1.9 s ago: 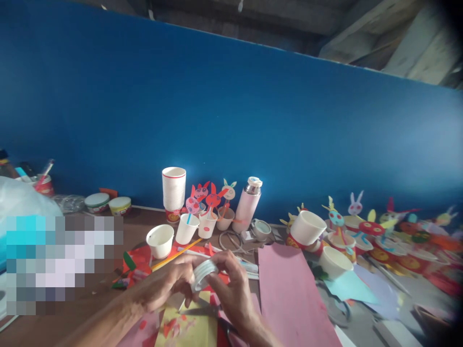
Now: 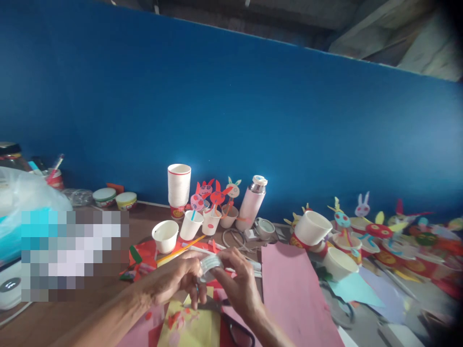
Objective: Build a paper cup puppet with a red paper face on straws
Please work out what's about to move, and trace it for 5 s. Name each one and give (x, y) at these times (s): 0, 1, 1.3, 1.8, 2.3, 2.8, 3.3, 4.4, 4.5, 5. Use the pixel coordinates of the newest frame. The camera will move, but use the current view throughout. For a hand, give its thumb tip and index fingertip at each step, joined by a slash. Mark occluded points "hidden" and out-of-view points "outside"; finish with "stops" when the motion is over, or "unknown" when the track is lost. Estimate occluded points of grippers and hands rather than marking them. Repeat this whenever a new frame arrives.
roll of clear tape: (209, 266) (210, 270) (210, 271) (211, 270) (212, 270) (212, 269) (215, 266) (214, 253) stops
left hand: (202, 273)/(216, 264) (204, 262)/(222, 261) (201, 268)/(220, 267) (204, 262)/(218, 261) (199, 275)/(216, 263) (204, 271)/(217, 263) (206, 275)/(226, 263) (221, 266)/(217, 237) stops
right hand: (217, 269)/(214, 269) (219, 268)/(217, 268) (218, 269)/(215, 269) (220, 268)/(218, 266) (220, 268)/(218, 267) (218, 269)/(216, 268) (221, 264)/(218, 260) (230, 257)/(225, 252) (230, 258)/(224, 254) (232, 259)/(228, 264)

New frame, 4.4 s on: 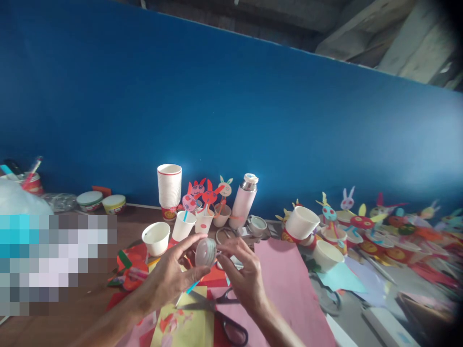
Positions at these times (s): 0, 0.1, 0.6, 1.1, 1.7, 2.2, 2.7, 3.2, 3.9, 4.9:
roll of clear tape: (205, 253) (206, 253) (207, 255) (204, 254) (208, 259) (209, 269) (205, 269) (203, 269) (204, 270) (202, 278)
left hand: (212, 265)/(209, 236) (212, 265)/(208, 236) (213, 269)/(209, 239) (211, 265)/(206, 237) (213, 268)/(210, 248) (214, 266)/(215, 250) (218, 284)/(214, 252) (216, 280)/(215, 254) (215, 279)/(215, 254) (212, 284)/(214, 266)
right hand: (222, 256)/(217, 251) (221, 256)/(215, 253) (224, 258)/(219, 262) (225, 254)/(217, 249) (223, 260)/(218, 264) (222, 258)/(218, 263) (221, 252)/(217, 243) (213, 261)/(210, 252) (217, 254)/(210, 254) (216, 258)/(213, 268)

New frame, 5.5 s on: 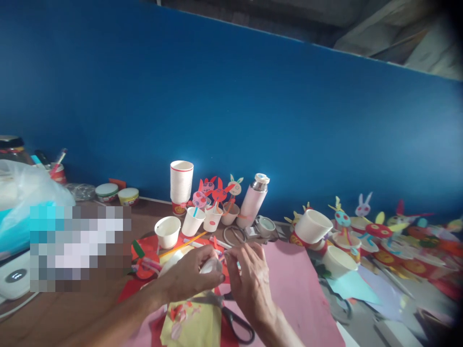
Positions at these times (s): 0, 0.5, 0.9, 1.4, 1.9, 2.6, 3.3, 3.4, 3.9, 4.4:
roll of clear tape: (211, 268) (209, 266) (208, 266) (208, 266) (211, 283) (208, 270) (206, 264) (208, 266) (207, 265) (201, 266)
black-handled scissors: (221, 304) (221, 304) (221, 304) (221, 304) (221, 304) (221, 304) (221, 304) (222, 305) (227, 307) (248, 298)
left hand: (218, 276)/(217, 272) (219, 278)/(231, 256) (218, 275)/(228, 262) (219, 276)/(224, 267) (221, 263)/(222, 270) (215, 247)/(217, 262) (210, 247)/(210, 260) (209, 247)/(212, 258) (208, 242)/(211, 249) (206, 240)/(207, 251)
right hand: (233, 257)/(227, 263) (230, 254)/(226, 262) (230, 252)/(225, 261) (231, 253)/(225, 261) (226, 258)/(220, 263) (236, 259)/(234, 269) (239, 302)/(225, 296) (244, 303)/(226, 295) (252, 317)/(236, 308) (269, 313)/(256, 298)

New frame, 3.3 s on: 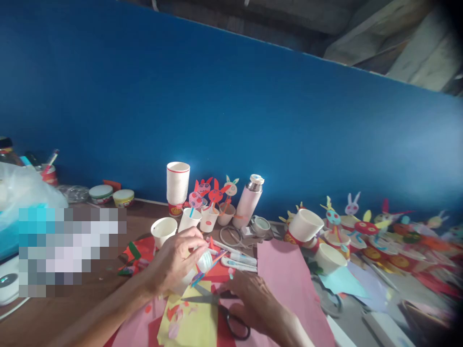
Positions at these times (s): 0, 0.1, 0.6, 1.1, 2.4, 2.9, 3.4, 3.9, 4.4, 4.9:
roll of clear tape: (203, 262) (205, 265) (204, 263) (199, 264) (228, 263) (231, 262) (233, 264) stops
black-handled scissors: (218, 302) (219, 303) (224, 304) (245, 295) (241, 264) (246, 263) (242, 268) (253, 263) (255, 262) (258, 256)
left hand: (207, 246)/(208, 259) (207, 246)/(209, 257) (205, 241)/(208, 248) (204, 239)/(204, 250) (216, 251)/(218, 257) (215, 246)/(217, 256) (225, 267)/(219, 264) (221, 264)/(220, 264) (221, 266)/(218, 270) (218, 261)/(216, 265)
right hand: (235, 300)/(222, 294) (240, 300)/(223, 293) (248, 314)/(233, 306) (265, 309)/(253, 295) (242, 273)/(239, 254) (249, 272)/(244, 255) (243, 279)/(238, 262) (250, 275)/(246, 255) (251, 275)/(249, 254) (247, 265)/(248, 250)

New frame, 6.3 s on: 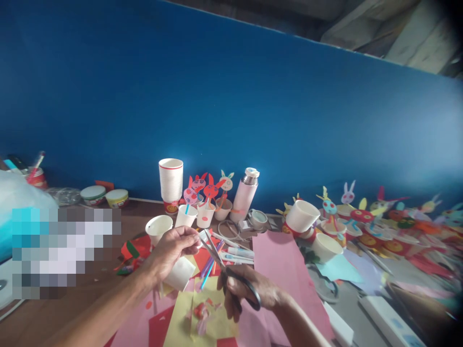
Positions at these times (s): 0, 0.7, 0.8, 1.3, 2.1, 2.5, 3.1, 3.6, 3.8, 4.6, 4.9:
roll of clear tape: (202, 241) (206, 250) (207, 249) (206, 248) (199, 255) stops
black-handled scissors: (224, 270) (215, 274) (213, 273) (213, 272) (231, 256) (247, 250) (219, 276) (212, 258) (218, 286) (247, 244) (252, 252)
small piece of clear tape: hidden hidden hidden hidden (199, 243) (203, 243) (215, 263) (205, 247) (215, 260) (207, 246) (211, 251)
left hand: (200, 237)/(197, 238) (202, 245)/(199, 246) (202, 246)/(198, 246) (203, 245)/(199, 246) (201, 242)/(199, 244) (202, 242)/(200, 244) (215, 262)/(214, 265) (207, 242)/(207, 247) (216, 257)/(215, 262) (207, 245)/(206, 251) (211, 247)/(212, 253)
right hand: (229, 281)/(221, 289) (211, 287)/(210, 291) (208, 291)/(209, 290) (207, 291)/(207, 291) (222, 272)/(223, 259) (252, 264)/(252, 248) (225, 282)/(224, 262) (234, 261)/(229, 250) (221, 275)/(220, 276) (251, 242)/(248, 244) (229, 253)/(225, 257)

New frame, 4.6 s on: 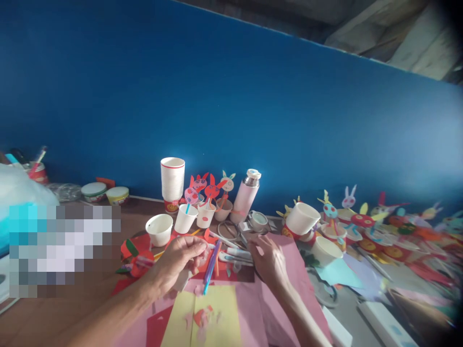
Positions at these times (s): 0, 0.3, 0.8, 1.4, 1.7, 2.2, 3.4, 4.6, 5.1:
roll of clear tape: (199, 255) (199, 255) (199, 255) (199, 255) (199, 255) (199, 255) (199, 255) (207, 266) (217, 265)
black-handled scissors: (247, 246) (252, 254) stops
small piece of clear tape: (208, 247) (212, 251) (217, 260) (218, 258) (241, 245) (235, 250) (252, 240) (240, 248) (238, 255)
left hand: (207, 245)/(206, 252) (211, 248)/(212, 253) (216, 256)/(217, 262) (217, 257)/(218, 260) (216, 255)/(219, 246) (220, 302)/(228, 311) (212, 273)/(214, 284) (220, 269)/(225, 260) (224, 266)/(229, 261)
right hand: (251, 243)/(247, 245) (229, 254)/(225, 257) (217, 265)/(219, 268) (223, 261)/(223, 267) (245, 243)/(242, 248) (239, 256)/(237, 255) (253, 242)/(259, 228) (237, 251)/(240, 242) (234, 257)/(243, 244)

